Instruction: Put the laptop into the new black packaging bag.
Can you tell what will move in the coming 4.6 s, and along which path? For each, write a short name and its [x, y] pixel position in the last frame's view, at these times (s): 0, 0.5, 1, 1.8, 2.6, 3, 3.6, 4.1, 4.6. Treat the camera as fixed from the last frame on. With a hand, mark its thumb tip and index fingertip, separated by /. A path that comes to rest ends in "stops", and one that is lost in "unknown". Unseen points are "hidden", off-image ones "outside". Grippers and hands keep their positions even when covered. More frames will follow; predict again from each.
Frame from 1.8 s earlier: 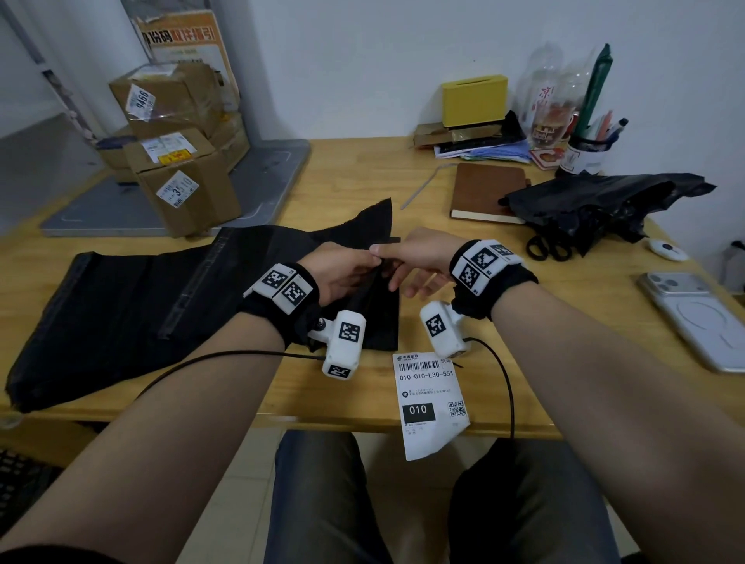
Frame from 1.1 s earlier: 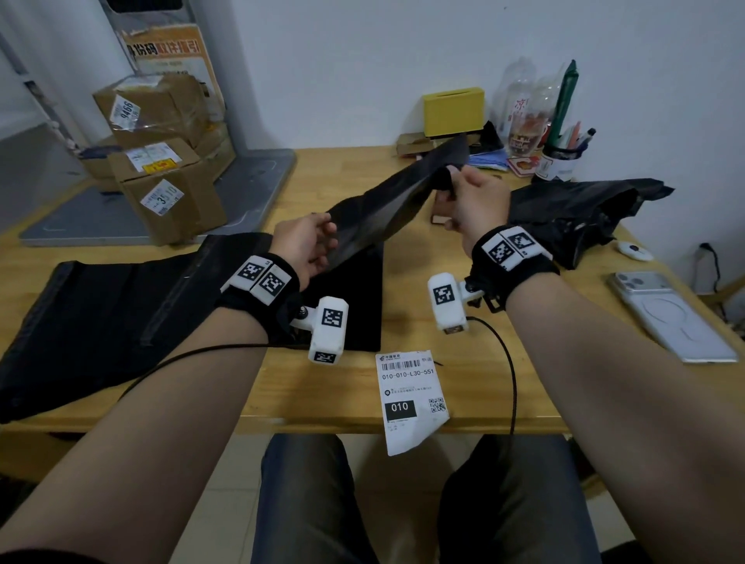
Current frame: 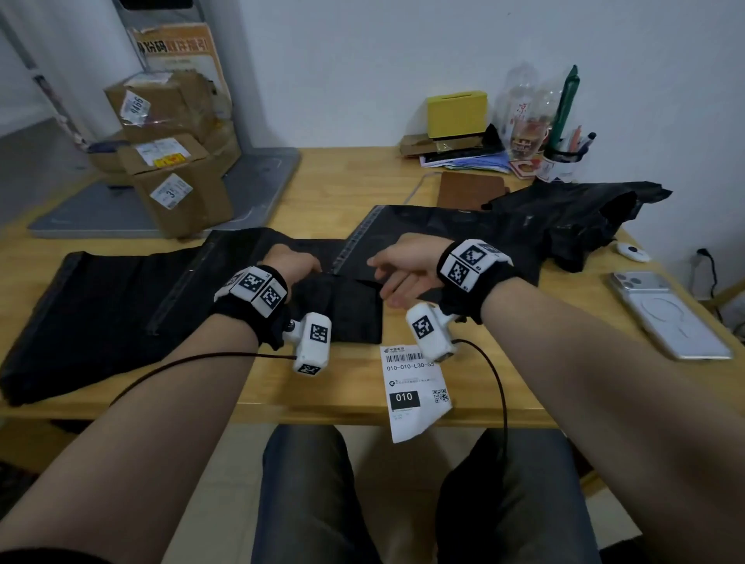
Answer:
black plastic mailer bag: [436, 230] [436, 230] [436, 230] [428, 244] [371, 212] [373, 226] [354, 78] [339, 199] [367, 198]
black plastic mailer bag: [268, 285] [231, 268] [182, 261] [149, 280] stops
left hand: [322, 268]/[302, 266] [308, 281]/[284, 281] [154, 260]/[146, 269] [367, 243]/[354, 245] [287, 203]/[294, 202] [323, 180]/[329, 186] [315, 144]/[315, 142] [314, 215]/[305, 216] [342, 209]/[333, 215]
right hand: [368, 262]/[379, 282] [307, 257]/[304, 281] [281, 238]/[281, 261] [432, 243]/[439, 246] [409, 206]/[401, 214] [385, 219]/[390, 217] [398, 140]/[381, 126] [375, 202]/[377, 207] [402, 201]/[406, 212]

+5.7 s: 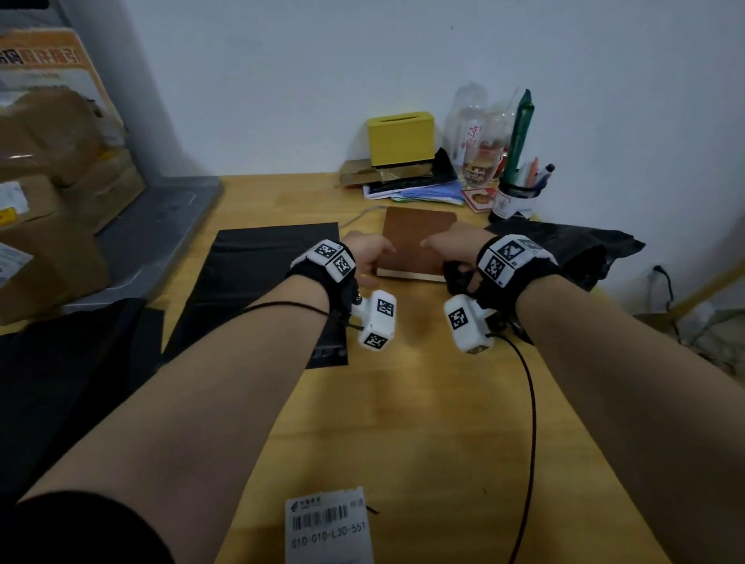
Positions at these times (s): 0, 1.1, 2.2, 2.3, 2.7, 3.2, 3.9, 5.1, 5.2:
black plastic mailer bag: [258, 277] [258, 277] [258, 277] [258, 277] [275, 301] [278, 294] [274, 287] [262, 293] [263, 290]
brown leather notebook: [416, 243] [363, 190] [364, 275] [369, 276] [384, 265] [382, 275] [385, 275] [401, 274] [401, 274]
left hand: [393, 252]/[384, 253] [326, 212]/[323, 219] unknown
right hand: [419, 239]/[437, 243] [406, 201]/[416, 227] [397, 290]/[394, 293] [402, 290]/[398, 294] [412, 283]/[400, 290] [410, 288]/[398, 292] [416, 289]/[403, 293] [292, 351]/[297, 334] [290, 353]/[295, 333]

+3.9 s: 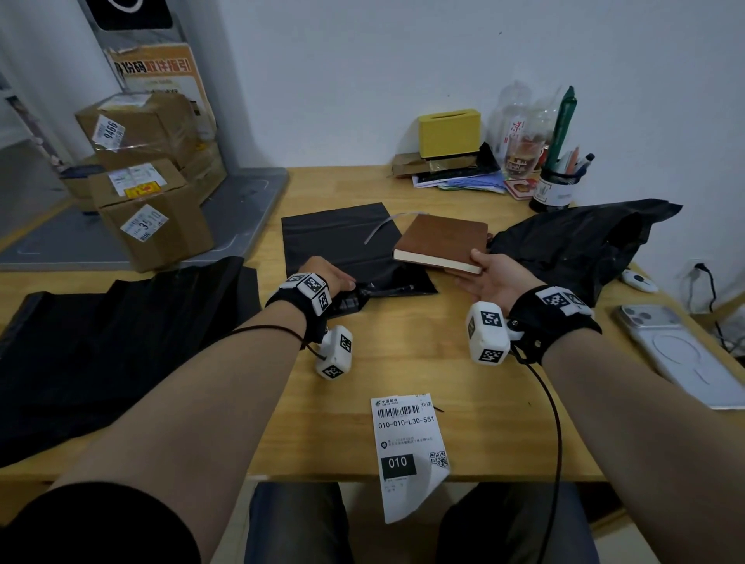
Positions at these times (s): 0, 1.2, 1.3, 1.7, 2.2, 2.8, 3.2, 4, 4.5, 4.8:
brown leather notebook: [441, 243] [458, 239] [458, 239] [458, 239] [458, 239] [458, 239] [458, 239] [458, 244] [459, 218] [431, 232]
left hand: [353, 284]/[352, 282] [360, 304]/[351, 285] [359, 305]/[350, 285] [358, 304]/[350, 284] [359, 305]/[350, 286] [356, 288]/[352, 287] [350, 269]/[335, 275] [353, 276]/[323, 280] [353, 277]/[321, 280] [345, 274]/[318, 283]
right hand: [468, 254]/[456, 259] [366, 298]/[368, 287] [364, 301]/[366, 287] [361, 287]/[361, 286] [366, 276]/[367, 279] [370, 276]/[369, 281] [360, 293]/[362, 298] [433, 264]/[481, 253] [490, 213]/[494, 227] [481, 221]/[481, 231]

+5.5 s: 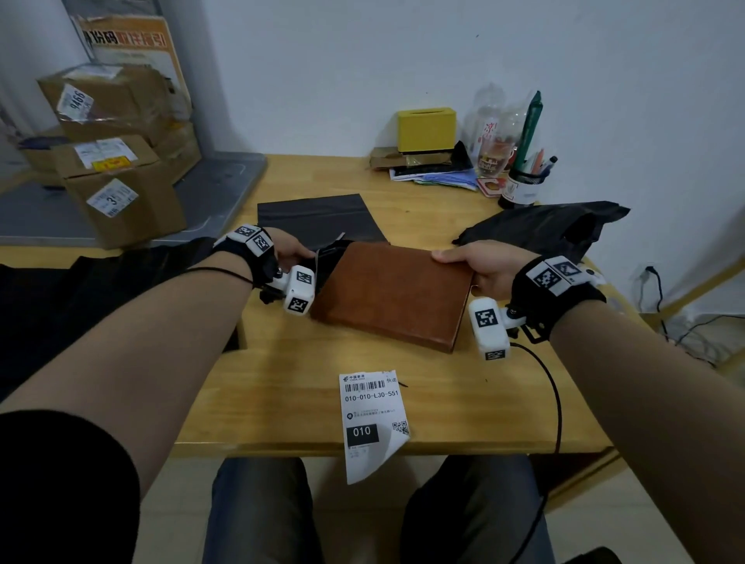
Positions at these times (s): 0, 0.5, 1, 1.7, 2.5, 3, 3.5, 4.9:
black plastic mailer bag: [320, 230] [322, 230] [323, 228] [317, 225] [305, 239] [307, 237] [323, 210] [348, 125]
brown leather notebook: [393, 293] [380, 287] [357, 274] [345, 259] [337, 278] [337, 278] [319, 171] hidden
left hand: [313, 259]/[308, 271] [319, 256]/[313, 266] [330, 247]/[322, 247] [289, 267]/[283, 262] [290, 300]/[266, 301] [289, 301]/[275, 300] [259, 177]/[268, 187] [262, 70]/[272, 73]
right hand: [432, 257]/[433, 268] [419, 258]/[418, 273] [388, 257]/[393, 267] [378, 250]/[382, 263] [372, 272]/[388, 272] [374, 260]/[383, 271] [383, 159]/[377, 169] [427, 64]/[428, 73]

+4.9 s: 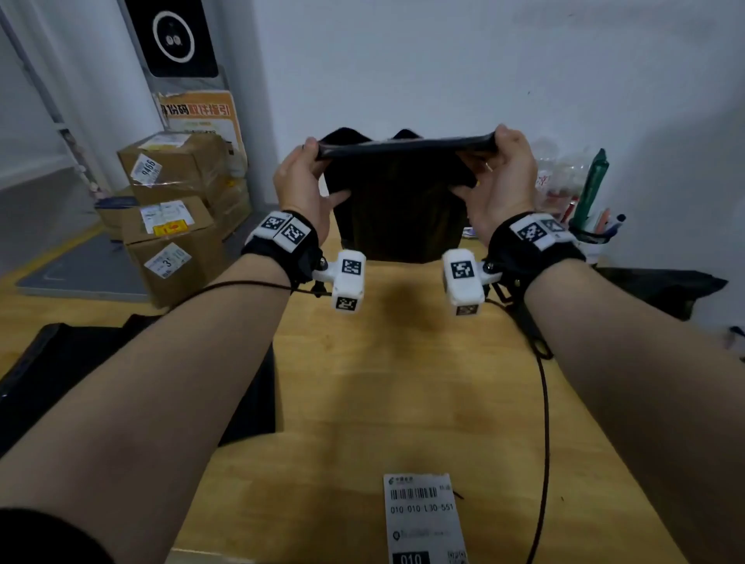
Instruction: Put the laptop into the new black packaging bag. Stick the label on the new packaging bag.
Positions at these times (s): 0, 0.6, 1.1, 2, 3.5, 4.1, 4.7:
black plastic mailer bag: [402, 198] [402, 314] [404, 344] [401, 333] [396, 339] [409, 348] [411, 349]
thin clear adhesive backing strip: hidden hidden [402, 400] [353, 409] [392, 359] [495, 368] hidden
left hand: [318, 147]/[327, 150] [331, 326]/[339, 329] [331, 399]/[331, 411] [331, 411]/[332, 405] [320, 407]/[322, 407] stops
right hand: [490, 137]/[491, 147] [464, 319]/[460, 330] [485, 405]/[495, 420] [329, 401]/[336, 402] [415, 340]/[409, 341] [499, 338]/[490, 347] [496, 379]/[504, 402]

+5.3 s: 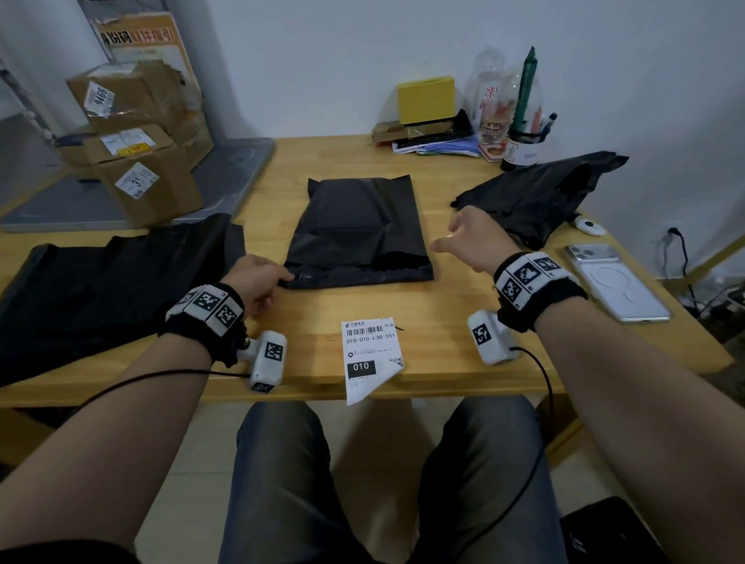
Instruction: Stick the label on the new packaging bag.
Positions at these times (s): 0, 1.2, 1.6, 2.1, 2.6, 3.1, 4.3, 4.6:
black plastic mailer bag: [361, 231] [357, 224] [358, 223] [357, 224] [357, 223] [357, 216] [359, 223] [357, 217]
left hand: [291, 278]/[282, 273] [288, 269]/[288, 272] [290, 266]/[285, 277] [290, 266]/[277, 276] [293, 231]/[285, 244] [344, 232]/[352, 252] [310, 214]/[317, 256] [345, 245]/[355, 263]
right hand: [431, 243]/[448, 237] [425, 263]/[428, 261] [428, 263]/[441, 268] [425, 259]/[450, 256] [417, 227]/[438, 245] [357, 256]/[363, 271] [393, 253]/[411, 267] [355, 247]/[362, 266]

